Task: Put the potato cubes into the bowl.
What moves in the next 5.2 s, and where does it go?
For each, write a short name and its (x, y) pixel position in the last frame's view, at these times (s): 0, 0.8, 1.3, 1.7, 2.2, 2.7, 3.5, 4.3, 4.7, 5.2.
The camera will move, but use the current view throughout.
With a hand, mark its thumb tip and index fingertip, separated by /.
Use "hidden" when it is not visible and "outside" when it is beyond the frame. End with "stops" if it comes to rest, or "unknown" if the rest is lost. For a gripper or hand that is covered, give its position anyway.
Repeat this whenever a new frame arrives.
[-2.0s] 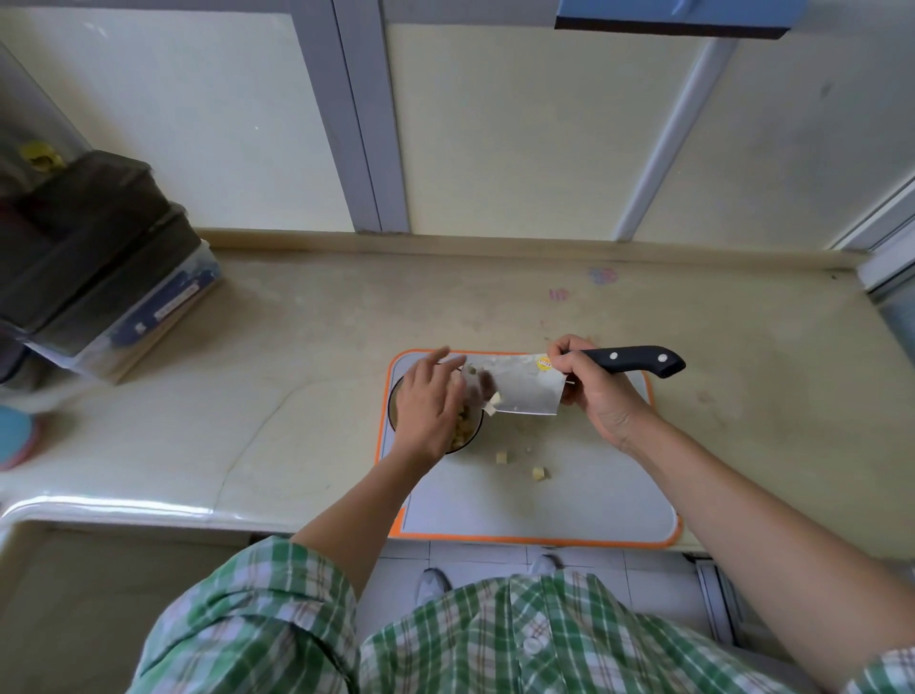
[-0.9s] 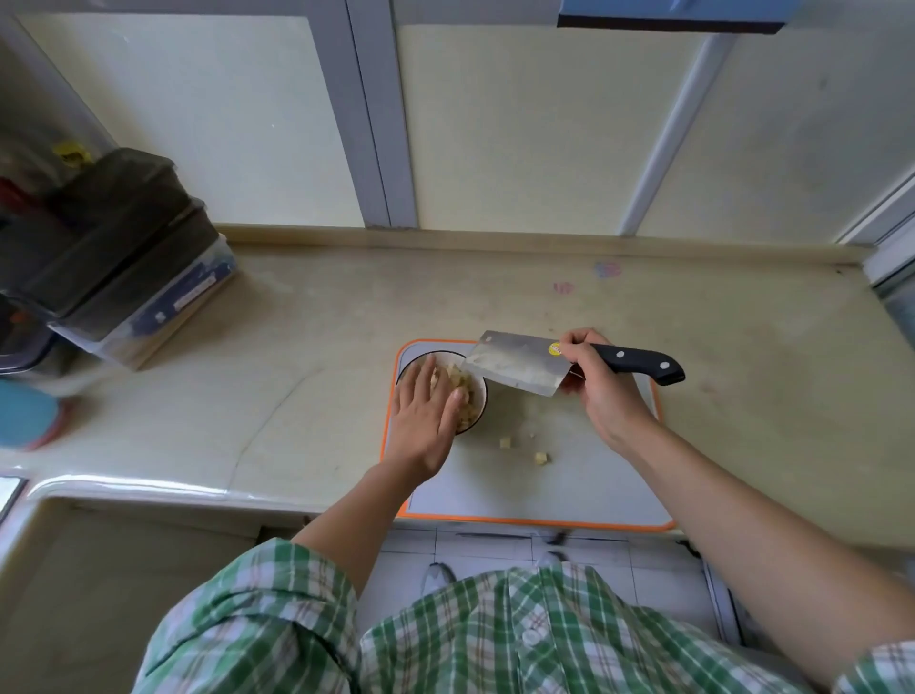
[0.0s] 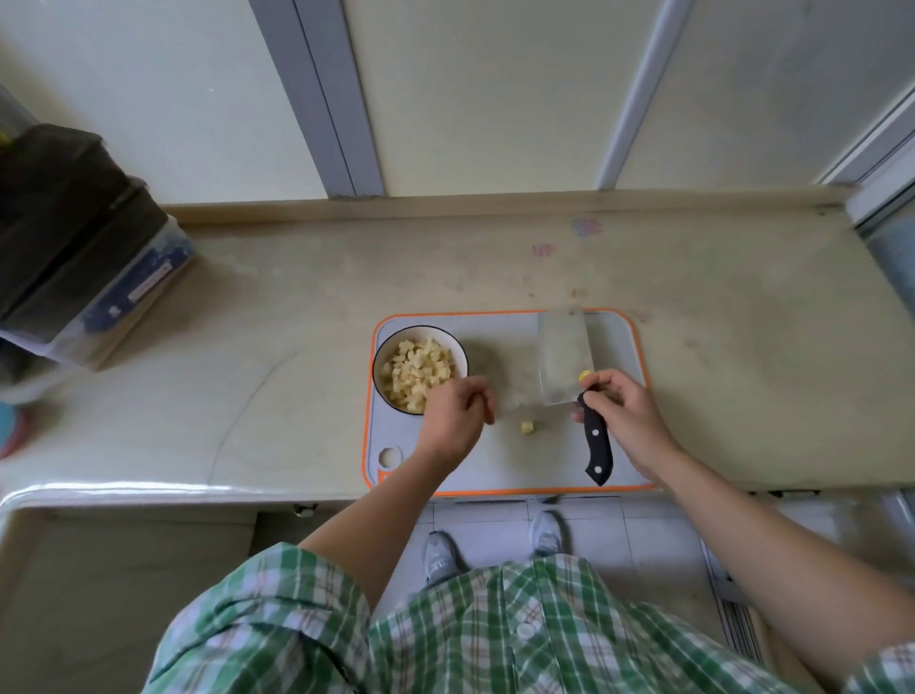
cleaver with black handle: (575, 384) (540, 437) (559, 397) (500, 381) (535, 375) (492, 375) (486, 374) (504, 375) (518, 396) (546, 399)
potato cube: (528, 426) (537, 388) (542, 363) (462, 357) hidden hidden hidden hidden hidden hidden
left hand: (469, 408)/(493, 416) (507, 426)/(486, 396) (530, 383)/(530, 342) (471, 382)/(480, 341) (419, 338)/(422, 325) (427, 342)/(443, 339) (361, 333)/(417, 333) (340, 332)/(398, 333) (368, 376)/(362, 361) (393, 396)/(386, 374)
right hand: (588, 398)/(583, 388) (555, 462)/(553, 432) (575, 408)/(574, 384) (515, 389)/(508, 369) (554, 377)/(555, 359) (517, 380)/(510, 361) (508, 374)/(504, 361) (516, 371)/(513, 361) (534, 393)/(529, 385) (563, 403)/(558, 388)

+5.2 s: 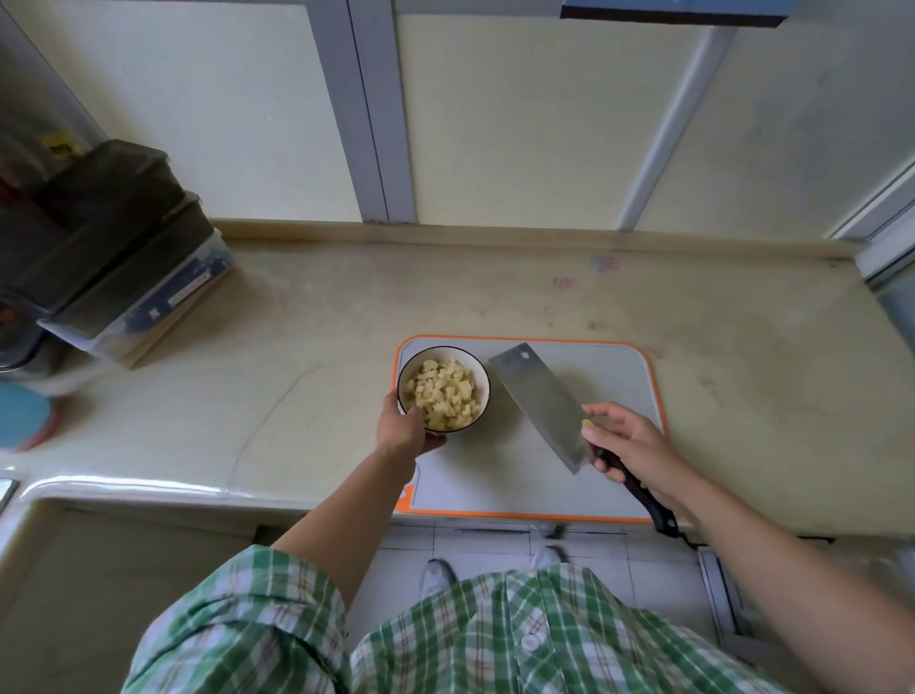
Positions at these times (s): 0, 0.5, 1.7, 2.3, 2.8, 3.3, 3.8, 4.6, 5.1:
cleaver with black handle: (565, 425) (521, 406) (575, 409) (577, 362) (592, 410) (573, 376) (490, 406) (643, 400) (710, 428)
white bowl with dark rim holding potato cubes: (443, 389) (463, 398) (491, 380) (494, 372) (478, 364) (449, 349) (335, 386) stops
left hand: (415, 412)/(409, 391) (436, 413)/(436, 395) (461, 397)/(462, 378) (462, 392)/(464, 374) (451, 389)/(455, 377) (426, 380)/(418, 356) (314, 419)/(300, 396) (490, 416)/(496, 390) (536, 412)/(530, 380)
right hand: (582, 429)/(577, 415) (538, 412)/(536, 402) (598, 416)/(595, 402) (613, 405)/(595, 371) (634, 444)/(596, 410) (590, 379)/(587, 388) (502, 406)/(502, 413) (639, 434)/(656, 390) (716, 459)/(730, 424)

